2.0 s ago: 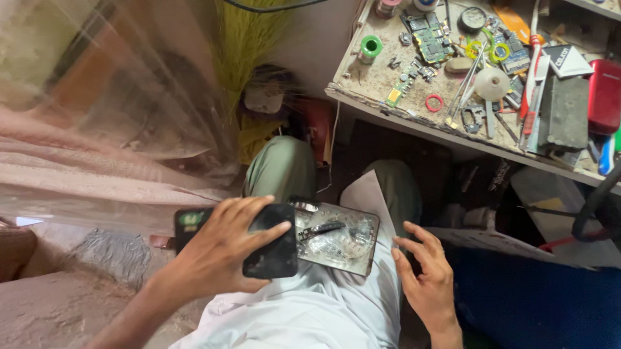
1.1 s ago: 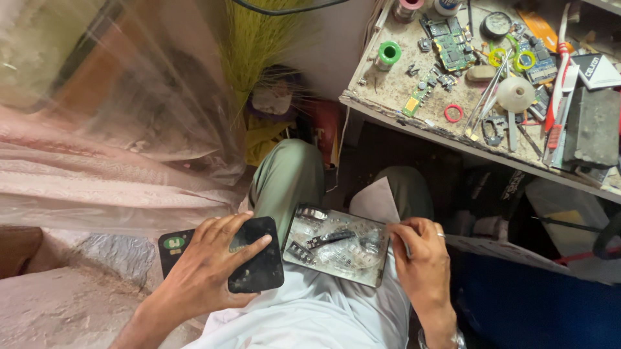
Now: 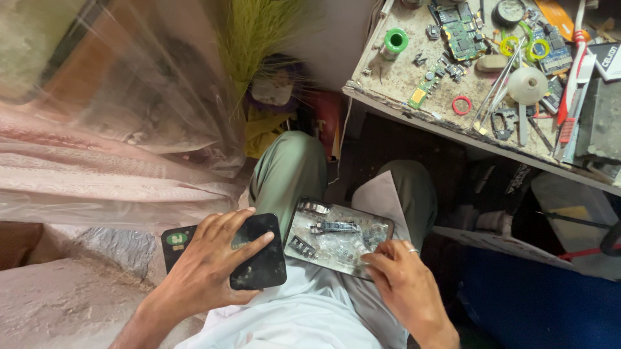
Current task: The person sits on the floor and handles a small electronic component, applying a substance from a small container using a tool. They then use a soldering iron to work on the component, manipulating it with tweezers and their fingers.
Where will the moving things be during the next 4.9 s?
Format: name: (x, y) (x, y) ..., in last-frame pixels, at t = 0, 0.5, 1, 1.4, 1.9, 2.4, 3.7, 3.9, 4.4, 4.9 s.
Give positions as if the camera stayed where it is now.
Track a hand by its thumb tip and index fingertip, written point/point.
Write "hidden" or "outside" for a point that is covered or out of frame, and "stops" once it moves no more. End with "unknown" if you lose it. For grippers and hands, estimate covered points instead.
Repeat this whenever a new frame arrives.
right hand: (368, 271)/(365, 256) (349, 244)/(350, 224) (357, 240)/(356, 225) (356, 248)/(354, 227) (344, 243)/(345, 223) (345, 253)/(347, 237) (357, 255)/(358, 242) (349, 260)/(354, 244) (370, 255)/(368, 240) (378, 266)/(379, 255)

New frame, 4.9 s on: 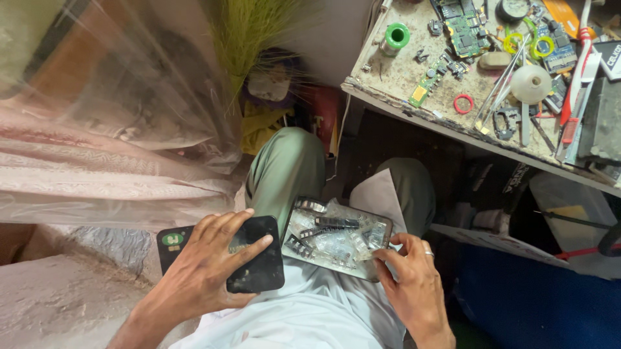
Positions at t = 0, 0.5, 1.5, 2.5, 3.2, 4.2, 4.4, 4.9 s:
right hand: (377, 263)/(378, 252) (371, 249)/(368, 242) (396, 244)/(393, 231) (369, 260)/(378, 249) (362, 255)/(385, 229) (361, 240)/(369, 220) (360, 244)/(374, 229) (357, 238)/(377, 222)

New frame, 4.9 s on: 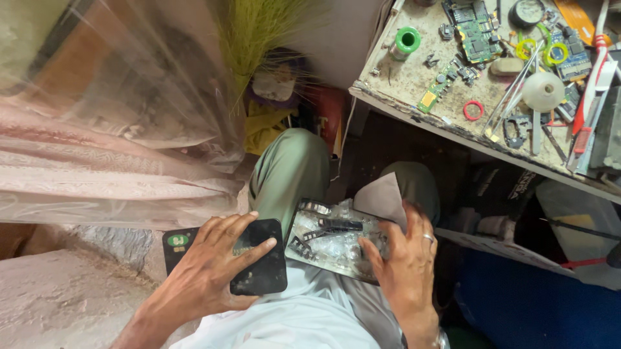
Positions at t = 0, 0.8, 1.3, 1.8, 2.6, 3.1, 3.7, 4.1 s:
black tin lid with green sticker: (225, 258) (224, 260) (224, 260) (221, 261) (348, 245) (350, 242) (351, 247) (356, 247)
long black strip of components: (341, 225) (343, 234) (333, 235) hidden hidden hidden hidden hidden
small metal electronic component: hidden hidden hidden hidden (416, 240) (419, 242) (404, 244) (362, 228)
left hand: (258, 301)/(273, 242) (259, 301)/(272, 242) (258, 303)/(272, 243) (254, 303)/(269, 245) (355, 292)/(396, 234) (358, 290)/(398, 230) (395, 250)/(392, 241) (363, 227)/(363, 238)
right hand: (361, 242)/(381, 226) (350, 248)/(361, 233) (357, 249)/(362, 237) (318, 232)/(315, 228) (429, 235)/(420, 240) (432, 240)/(426, 245) (410, 245)/(401, 243) (379, 295)/(391, 222)

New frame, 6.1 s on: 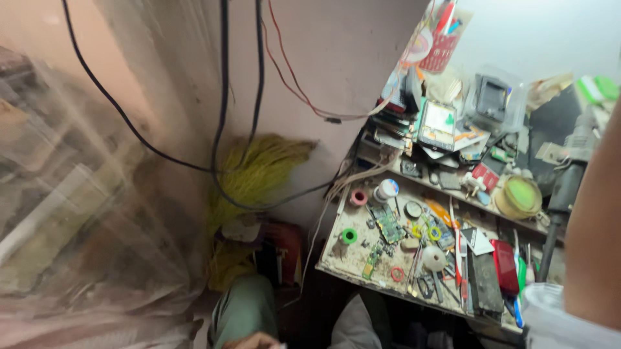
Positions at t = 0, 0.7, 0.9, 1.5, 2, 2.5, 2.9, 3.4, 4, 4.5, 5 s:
small metal electronic component: hidden outside outside (368, 347) (369, 348) (368, 343) (365, 344) (367, 345) (370, 347) (377, 336) (384, 281)
left hand: (282, 339)/(282, 339) outside outside outside/(371, 347) outside/(373, 348) outside/(365, 348) outside/(364, 347) (367, 346)/outside outside outside/(380, 343) (297, 348)/(297, 335)
right hand: (511, 59)/(526, 43) outside outside outside/(370, 343) outside/(373, 348) outside/(371, 335) outside/(365, 333) outside/(363, 334) outside/(365, 333) (382, 346)/(371, 318) (389, 288)/(388, 276)

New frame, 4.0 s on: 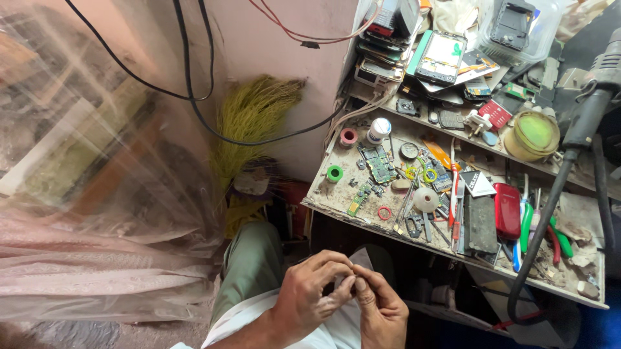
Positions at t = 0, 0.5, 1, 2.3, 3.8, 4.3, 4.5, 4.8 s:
small metal electronic component: (354, 275) (361, 265) (375, 217) hidden hidden hidden hidden hidden
small white paste jar: (377, 133) (377, 133) (377, 133) (377, 133) (377, 133) (384, 140) (383, 167) (378, 232)
white jar cap: (381, 127) (381, 127) (381, 127) (381, 127) (381, 127) (382, 169) (382, 193) (383, 223)
metal tweezers: hidden hidden hidden hidden (460, 195) (453, 180) (439, 193) (441, 198)
left hand: (353, 281)/(350, 273) (353, 272)/(352, 262) (294, 279)/(295, 268) (312, 299)/(307, 301) (370, 162)/(376, 137) (381, 142)/(390, 126) (391, 175)/(400, 151) (381, 243)/(395, 211)
right hand: (359, 283)/(355, 267) (371, 279)/(363, 254) (380, 223)/(380, 212) (372, 217)/(375, 211) (468, 207)/(456, 211) (442, 207)/(452, 205) (432, 207)/(446, 200) (371, 251)/(387, 217)

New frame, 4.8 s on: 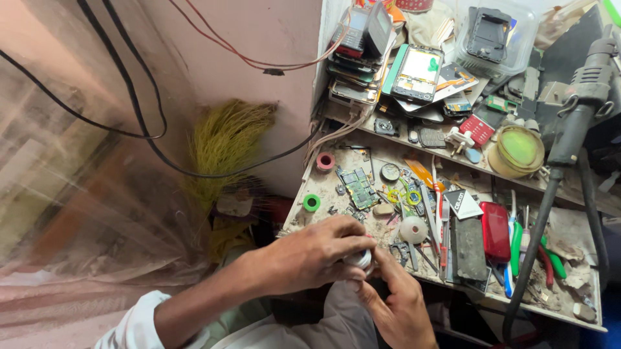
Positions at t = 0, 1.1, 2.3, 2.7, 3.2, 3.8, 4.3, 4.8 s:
small white paste jar: (360, 263) (354, 309) (329, 292) (321, 286) (315, 282) stops
white jar cap: (362, 257) (348, 303) (311, 294) (302, 289) (296, 291) (297, 291) (297, 290) (293, 286)
slim metal blade tool with red slider: (444, 252) (444, 252) hidden hidden hidden (442, 229) (493, 224) (413, 315)
left hand: (361, 279)/(375, 243) (369, 320)/(353, 280) (310, 287)/(334, 277) (303, 285)/(327, 271) (292, 279)/(323, 269) (295, 281)/(325, 270) (296, 283)/(322, 270) (301, 285)/(313, 266)
right hand: (355, 281)/(370, 243) (342, 301)/(359, 292) (440, 239)/(450, 239) (445, 233)/(457, 234) (440, 228)/(450, 233) (441, 245)/(454, 248) (478, 240)/(489, 228) (400, 316)/(391, 295)

